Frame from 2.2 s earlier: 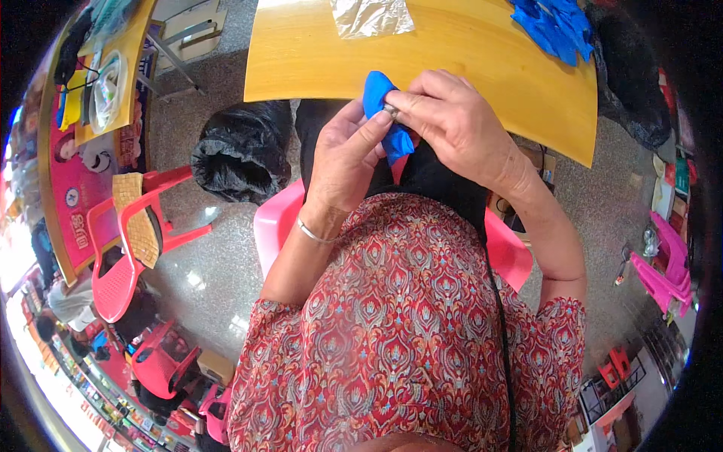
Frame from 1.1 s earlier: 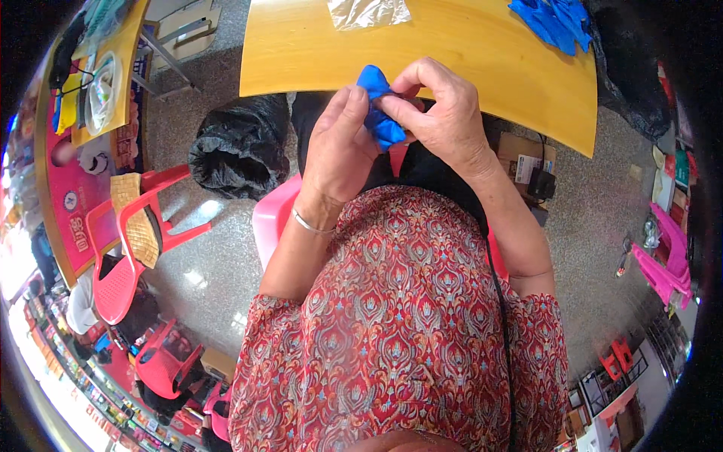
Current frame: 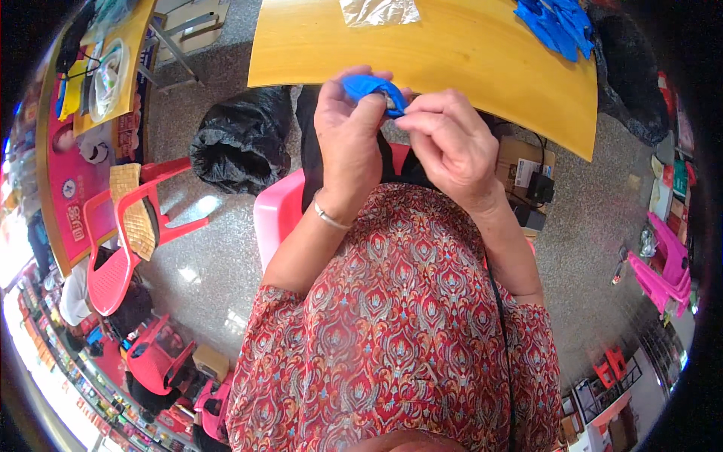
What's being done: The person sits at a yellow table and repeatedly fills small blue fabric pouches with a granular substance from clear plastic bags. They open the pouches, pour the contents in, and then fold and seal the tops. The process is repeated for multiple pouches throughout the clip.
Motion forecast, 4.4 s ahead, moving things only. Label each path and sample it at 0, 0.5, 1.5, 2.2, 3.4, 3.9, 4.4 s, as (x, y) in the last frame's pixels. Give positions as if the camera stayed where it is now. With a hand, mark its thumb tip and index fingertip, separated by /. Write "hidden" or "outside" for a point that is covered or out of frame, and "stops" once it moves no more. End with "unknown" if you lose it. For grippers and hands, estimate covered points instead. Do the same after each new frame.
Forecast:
blue fabric pouch: (374, 90) (387, 94) (389, 114) (380, 102) (433, 79) (407, 90) (415, 77)
left hand: (379, 91)/(365, 67) (384, 91)/(366, 69) (355, 98)/(355, 98) (366, 105)/(347, 86) (409, 89)/(419, 81) (410, 91)/(383, 56) (383, 70)/(412, 68)
right hand: (413, 127)/(408, 121) (410, 111)/(420, 98) (416, 115)/(422, 103) (415, 107)/(426, 94) (457, 86)/(454, 82) (412, 89)/(406, 66) (418, 50)/(417, 42)

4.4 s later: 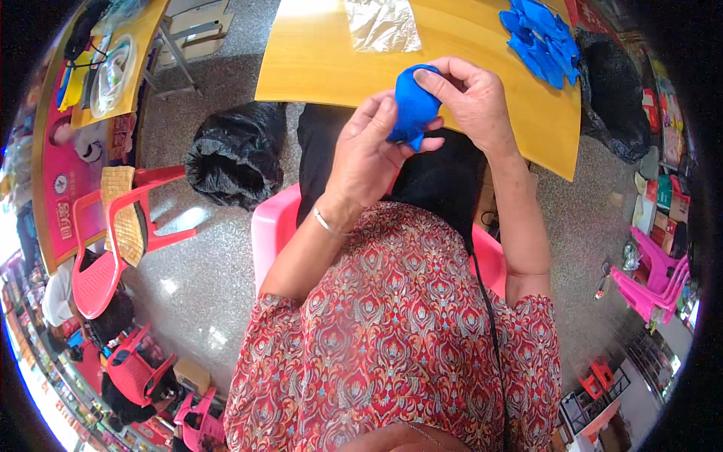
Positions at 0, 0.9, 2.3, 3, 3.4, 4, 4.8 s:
blue fabric pouch: (415, 104) (410, 101) (399, 130) (400, 119) (397, 121) (446, 98) (409, 111)
left hand: (388, 96)/(413, 95) (406, 113)/(411, 106) (407, 127)/(412, 110) (377, 112)/(388, 96) (360, 105)/(366, 101) (337, 114)/(349, 109) (413, 120)/(412, 104)
right hand: (419, 79)/(418, 71) (409, 100)/(407, 102) (410, 120)/(416, 95) (420, 133)/(423, 109) (423, 121)/(423, 113) (467, 89)/(468, 84) (433, 107)/(435, 76)

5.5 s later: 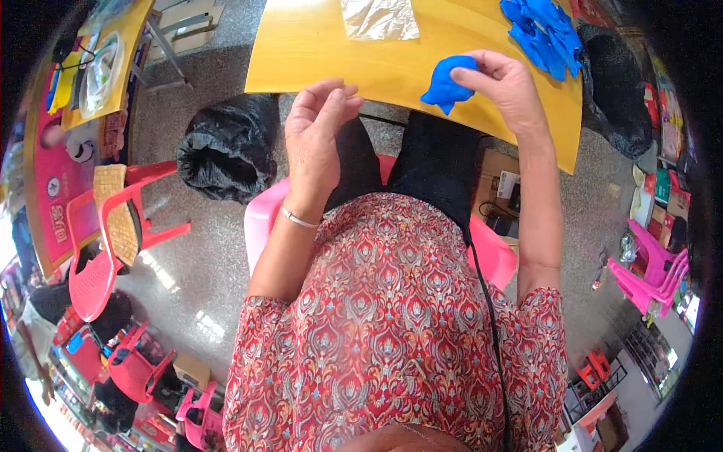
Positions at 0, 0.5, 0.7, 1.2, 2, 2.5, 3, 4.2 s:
blue fabric pouch: (450, 84) (444, 86) (440, 85) (436, 106) (440, 104) (434, 101) (446, 104) (451, 90)
left hand: (337, 92)/(341, 83) (407, 82)/(396, 53) (443, 101)/(442, 91) (413, 97)/(437, 103) (417, 103)/(432, 91) (440, 121)/(434, 99) (448, 129)/(438, 108) (423, 121)/(419, 111)
right hand: (456, 71)/(452, 68) (453, 71)/(450, 64) (445, 76)/(440, 69) (442, 74)/(428, 66) (440, 115)/(439, 73) (436, 113)/(431, 97) (444, 103)/(436, 94) (451, 83)/(436, 91)

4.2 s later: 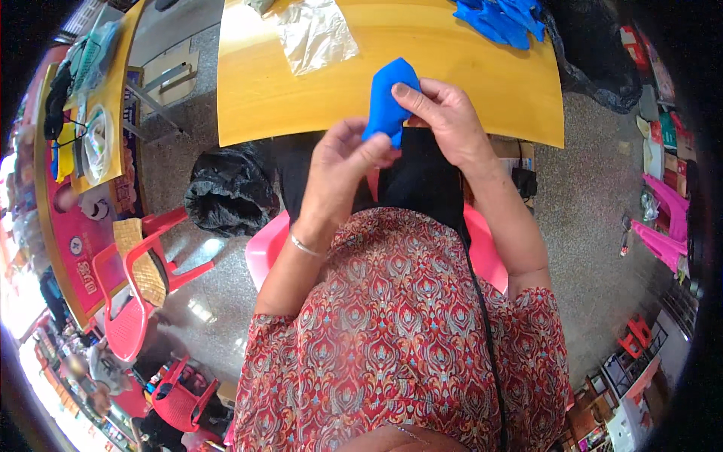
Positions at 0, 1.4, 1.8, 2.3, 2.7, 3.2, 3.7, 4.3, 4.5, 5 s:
blue fabric pouch: (391, 99) (476, 31) outside outside hidden hidden hidden hidden hidden hidden
blue fabric pouch: hidden hidden hidden hidden hidden hidden outside (384, 116) (376, 134) (369, 136)
clear plastic bag of granules: hidden outside outside outside outside (316, 4) stops
left hand: (381, 135)/(379, 125) (315, 94)/(326, 88) (306, 109)/(312, 103) (289, 113)/(294, 105) (284, 130)/(287, 123) (307, 125)/(310, 118) (313, 126)/(316, 118) (304, 139)/(342, 111) (323, 141)/(349, 131) (318, 150)/(328, 149)
right hand: (399, 88)/(390, 99) (475, 69)/(473, 51) outside outside outside outside outside (419, 97)/(391, 73) (414, 118)/(390, 89) (421, 168)/(411, 111)

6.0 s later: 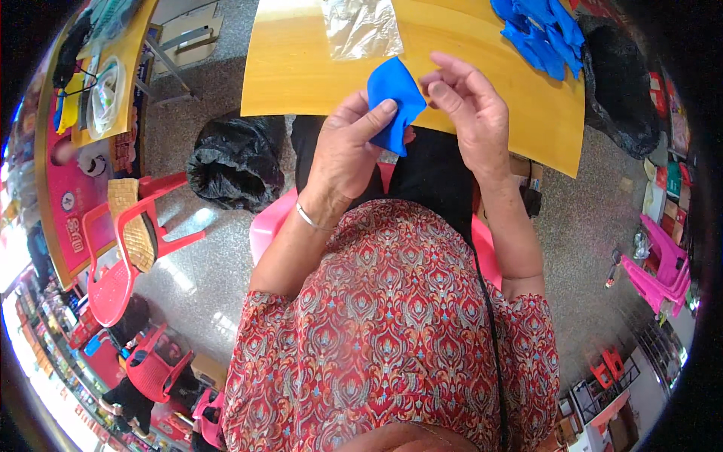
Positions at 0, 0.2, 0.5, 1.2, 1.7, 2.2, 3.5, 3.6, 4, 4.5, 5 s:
blue fabric pouch: (394, 102) (388, 102) (386, 105) (358, 102) (355, 98) (395, 115) (416, 79) (423, 76) (422, 73) (429, 76) (430, 82)
clear plastic bag of granules: outside outside outside outside outside (432, 70) (441, 122) (451, 120) (459, 116) stops
left hand: (387, 104)/(397, 96) (383, 103)/(392, 96) (367, 95)/(373, 88) (342, 93)/(340, 79) (339, 80)/(345, 70) (396, 65)/(403, 64) (395, 71)/(386, 60) (402, 85)/(388, 72) (428, 101)/(423, 96) (428, 98)/(426, 93) (422, 95)/(418, 97)
right hand: (433, 90)/(427, 70) (417, 113)/(411, 96) (407, 105)/(404, 98) (391, 33)/(391, 20) outside (442, 74)/(426, 56) (434, 120)/(428, 104) (441, 116)/(435, 103) (442, 113)/(436, 98) (446, 111)/(441, 107) (450, 107)/(446, 103)

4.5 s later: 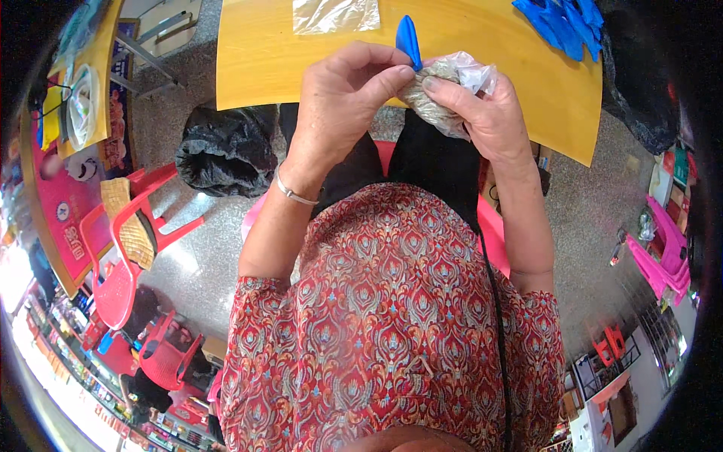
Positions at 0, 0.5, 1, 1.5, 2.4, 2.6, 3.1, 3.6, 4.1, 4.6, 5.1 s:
blue fabric pouch: (409, 44) (411, 51) (409, 56) (417, 47) (422, 39) (419, 44) (411, 59) (386, 73) (390, 82) (392, 108) (390, 108)
clear plastic bag of granules: (447, 93) (446, 88) (455, 78) (464, 87) (466, 73) (462, 78) (455, 67) (433, 79) (439, 106) (428, 124) (432, 117)
left hand: (409, 71)/(406, 64) (402, 67)/(398, 68) (407, 82)/(399, 79) (417, 80)/(407, 77) (413, 69)/(405, 65) (417, 79)/(410, 76) (399, 42)/(418, 37) (376, 68)/(394, 58) (392, 89)/(402, 68) (380, 95)/(404, 93) (389, 107)/(412, 99)
right hand: (432, 86)/(426, 80) (437, 79)/(432, 75) (448, 69)/(443, 66) (438, 85)/(446, 68) (431, 63)/(448, 43) (430, 61)/(443, 48) (424, 55)/(433, 45) (404, 72)/(415, 58) (409, 98)/(411, 76) (416, 141)/(405, 96) (417, 123)/(408, 107)

